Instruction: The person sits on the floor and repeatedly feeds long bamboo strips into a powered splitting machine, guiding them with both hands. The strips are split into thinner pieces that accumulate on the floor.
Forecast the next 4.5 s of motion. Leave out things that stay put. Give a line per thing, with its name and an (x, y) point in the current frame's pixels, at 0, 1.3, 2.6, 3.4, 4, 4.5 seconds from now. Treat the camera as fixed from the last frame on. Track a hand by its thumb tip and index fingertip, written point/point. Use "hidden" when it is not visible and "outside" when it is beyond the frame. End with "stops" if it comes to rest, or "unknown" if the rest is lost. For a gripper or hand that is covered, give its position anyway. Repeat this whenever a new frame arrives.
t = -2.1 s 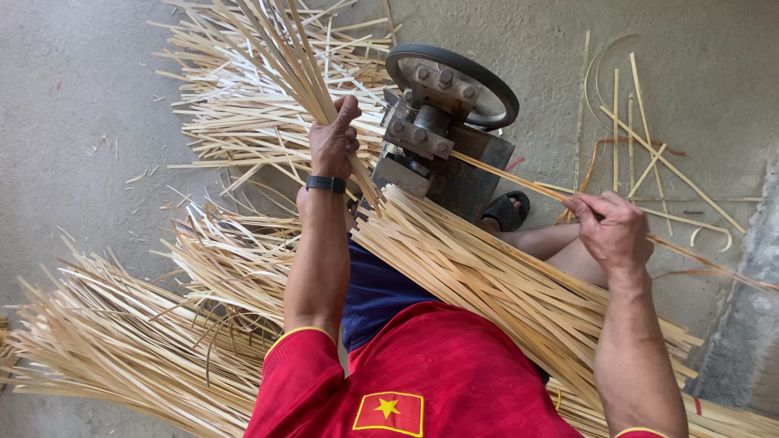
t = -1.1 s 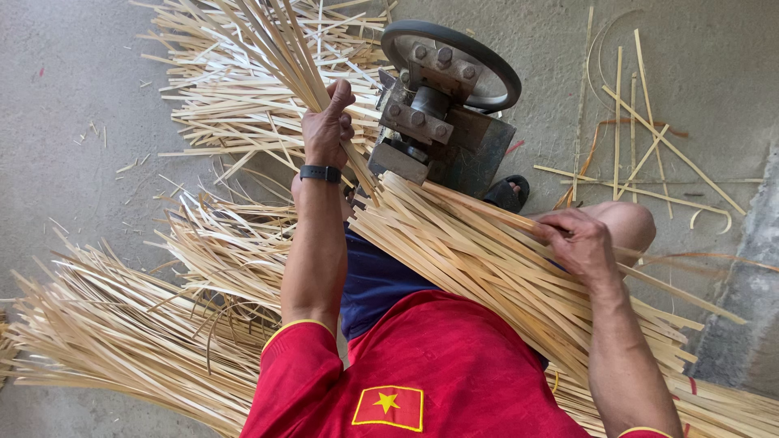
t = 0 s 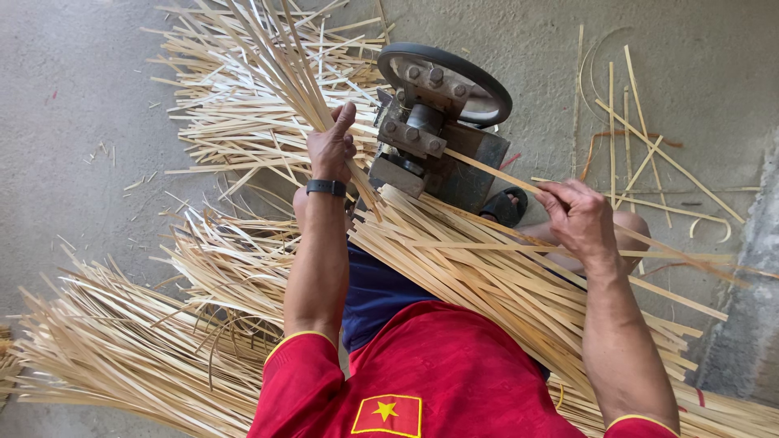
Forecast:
bunch of thin split bamboo strips: (309, 100) (311, 100) (283, 89) (310, 91) (302, 95) (309, 96)
bamboo strip: hidden hidden hidden hidden (565, 241) (576, 206)
left hand: (350, 107)/(345, 108) (349, 112)/(357, 116) (312, 81)/(322, 90) (351, 94)/(356, 99) (335, 93)/(339, 98) (350, 99)/(352, 100)
right hand: (535, 196)/(538, 186) (534, 249)/(539, 242) (565, 229)/(571, 225) (515, 236)/(521, 223) (542, 232)/(540, 229) (540, 194)/(546, 190)

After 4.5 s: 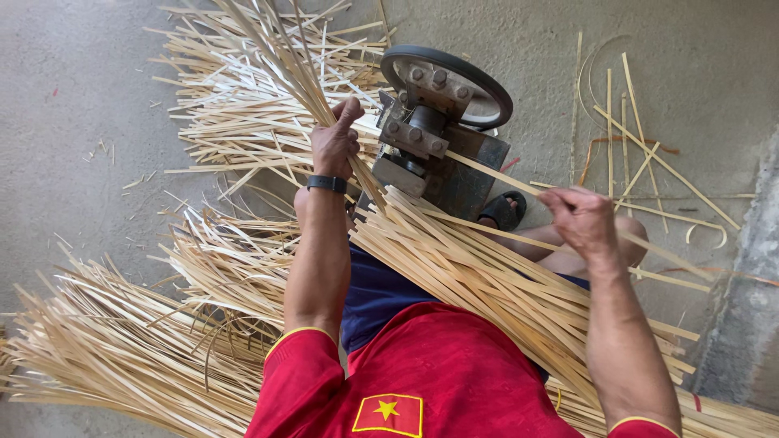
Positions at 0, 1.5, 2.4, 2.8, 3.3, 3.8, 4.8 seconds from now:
bunch of thin split bamboo strips: (312, 97) (304, 92) (298, 77) (253, 78) (284, 93) (270, 106) (280, 105)
bamboo strip: hidden hidden (610, 227) (595, 216) (514, 175) hidden hidden
left hand: (353, 101)/(354, 102) (343, 102)/(344, 106) (333, 79)/(338, 87) (284, 69)/(294, 83) (319, 91)/(322, 113) (292, 104)/(309, 119) (318, 106)/(325, 124)
right hand: (539, 197)/(545, 193) (548, 194)/(550, 196) (600, 223)/(604, 215) (554, 195)/(561, 193) (525, 185)/(536, 174) (481, 326)/(493, 242) (619, 235)/(624, 242)

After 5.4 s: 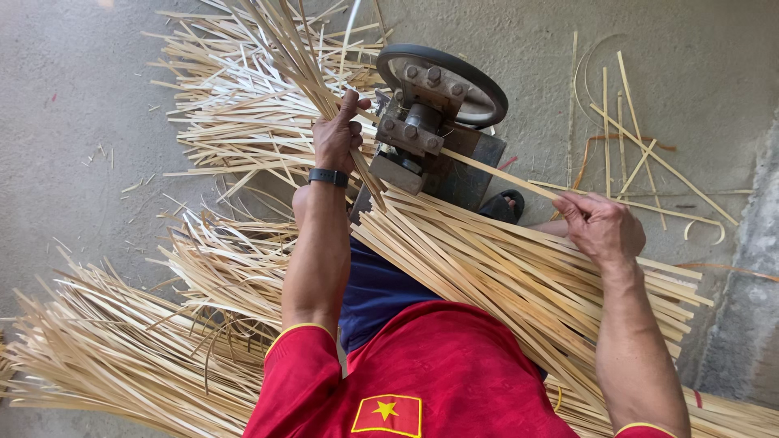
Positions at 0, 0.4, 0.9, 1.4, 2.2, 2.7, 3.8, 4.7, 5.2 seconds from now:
bunch of thin split bamboo strips: (316, 92) (307, 88) (258, 89) (280, 89) (306, 86) (265, 90) (317, 88) (306, 88) (324, 84)
bamboo strip: hidden hidden (586, 246) (605, 219) hidden hidden hidden hidden hidden
bamboo strip: hidden hidden hidden hidden hidden hidden (576, 244) (615, 226) (529, 185)
left hand: (350, 91)/(360, 103) (328, 79)/(341, 85) (280, 80)/(299, 85) (315, 85)/(325, 91) (328, 84)/(349, 91) (282, 83)/(306, 86) (349, 89)/(355, 95) (341, 92)/(345, 95) (362, 93)/(368, 99)
right hand: (553, 204)/(562, 198) (518, 234)/(522, 227) (553, 232)/(551, 227) (608, 220)/(614, 220) (524, 237)/(526, 230) (548, 229)/(549, 224) (532, 233)/(533, 229) (576, 217)/(584, 208) (530, 190)/(534, 182)

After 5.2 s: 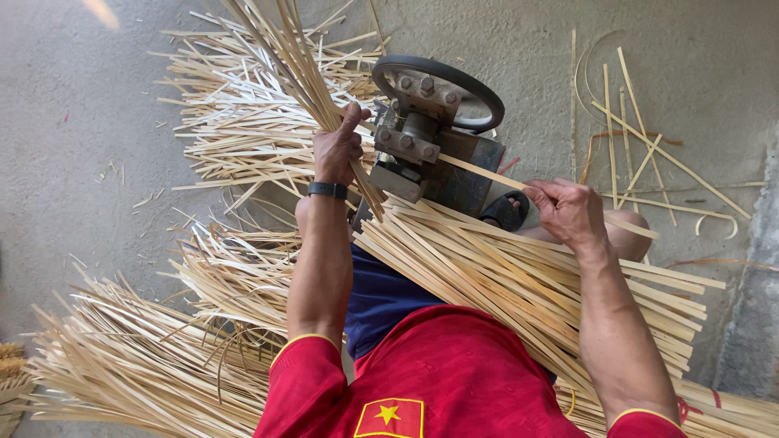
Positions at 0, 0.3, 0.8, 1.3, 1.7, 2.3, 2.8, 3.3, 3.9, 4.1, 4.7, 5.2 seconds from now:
bunch of thin split bamboo strips: (316, 100) (317, 102) (268, 101) (313, 101) (313, 99) (299, 104) (308, 104) stops
bamboo strip: hidden hidden (614, 226) (531, 190) hidden hidden hidden hidden hidden hidden hidden hidden
bamboo strip: hidden hidden hidden hidden (567, 252) (613, 224) (532, 195) hidden hidden hidden hidden hidden
bamboo strip: hidden hidden hidden hidden hidden hidden hidden (563, 241) (600, 218) (539, 196) hidden hidden
bamboo strip: hidden hidden hidden hidden hidden hidden hidden hidden hidden hidden (590, 250) (596, 216)
left hand: (353, 106)/(361, 111) (344, 101)/(357, 107) (288, 98)/(310, 106) (350, 107)/(354, 110) (345, 104)/(351, 108) (331, 106)/(337, 110) (345, 108)/(346, 110) stops
right hand: (525, 192)/(529, 184) (519, 234)/(527, 219) (586, 221)/(588, 213) (542, 203)/(552, 191) (527, 244)/(528, 238) (598, 228)/(610, 223) (531, 203)/(538, 193) (526, 236)/(531, 232) (563, 215)/(579, 208) (523, 201)/(531, 188) (545, 236)/(543, 233) (566, 203)/(565, 204)

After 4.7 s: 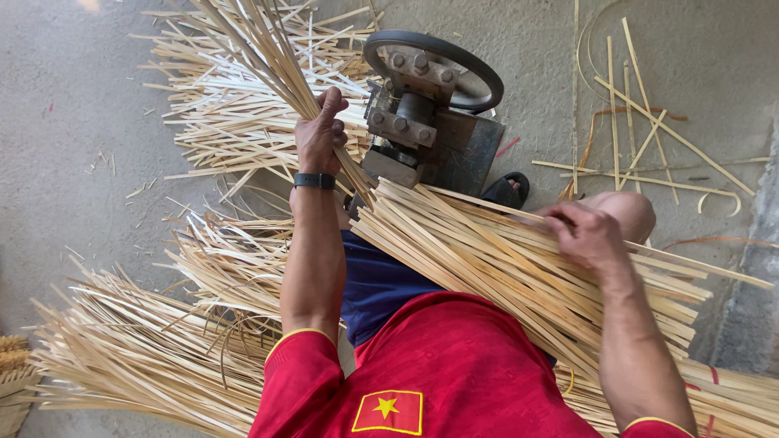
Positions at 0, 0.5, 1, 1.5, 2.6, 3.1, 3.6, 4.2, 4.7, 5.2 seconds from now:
bunch of thin split bamboo strips: (297, 90) (300, 90) (293, 88) (218, 99) (237, 127) (233, 113) (201, 119) (284, 100) (284, 90) (222, 105)
bamboo strip: (594, 234) (601, 199) hidden hidden hidden hidden hidden hidden hidden hidden
bamboo strip: hidden hidden hidden (596, 223) (606, 192) hidden hidden hidden hidden hidden
bamboo strip: hidden hidden hidden hidden hidden hidden (590, 247) (531, 176) hidden hidden
left hand: (334, 90)/(336, 92) (339, 89)/(342, 89) (328, 87)/(335, 89) (256, 83)/(264, 88) (251, 105)/(262, 111) (251, 115)/(263, 112) (230, 126)/(247, 119) (323, 105)/(327, 102) (313, 85)/(322, 91) (244, 96)/(261, 89)
right hand: (548, 220)/(546, 217) (570, 186)/(569, 187) (532, 219)/(532, 207) (563, 221)/(568, 213) (560, 187)/(572, 180) (543, 207)/(551, 196) (547, 236)/(542, 230) (518, 173)/(522, 169) (506, 237)/(508, 225) (546, 215)/(545, 215)

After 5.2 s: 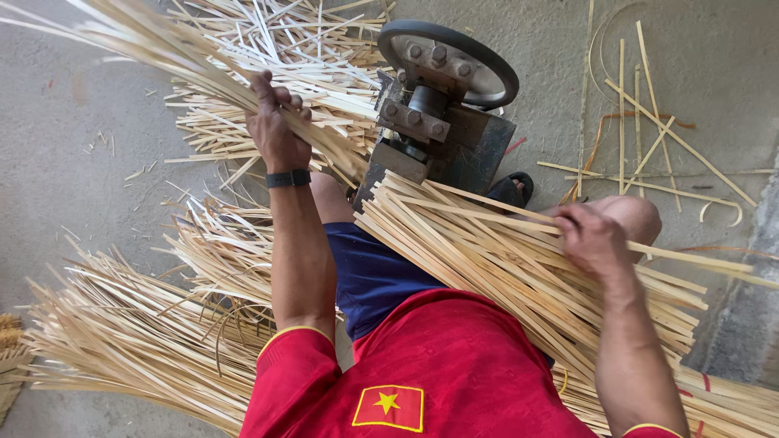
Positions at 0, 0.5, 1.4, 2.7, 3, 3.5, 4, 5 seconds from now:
bunch of thin split bamboo strips: (231, 90) (276, 85) (295, 67) (275, 74) (258, 86) (291, 77) (306, 77) (252, 70)
bamboo strip: (584, 234) (615, 211) hidden hidden hidden hidden hidden hidden
bamboo strip: hidden hidden hidden (590, 240) (596, 241) (600, 234) (609, 204) hidden
left hand: (254, 81)/(272, 75) (301, 94)/(321, 95) (319, 67)/(334, 77) (302, 67)/(312, 74) (281, 75)/(295, 81) (310, 79)/(325, 88) (341, 85)/(343, 90) (272, 60)/(295, 68)
right hand: (554, 217)/(552, 218) (586, 203)/(595, 195) (565, 226)/(567, 214) (546, 224)/(547, 217) (567, 225)/(569, 221) (568, 226)/(571, 220) (563, 195)/(575, 184) (552, 227)/(554, 222)

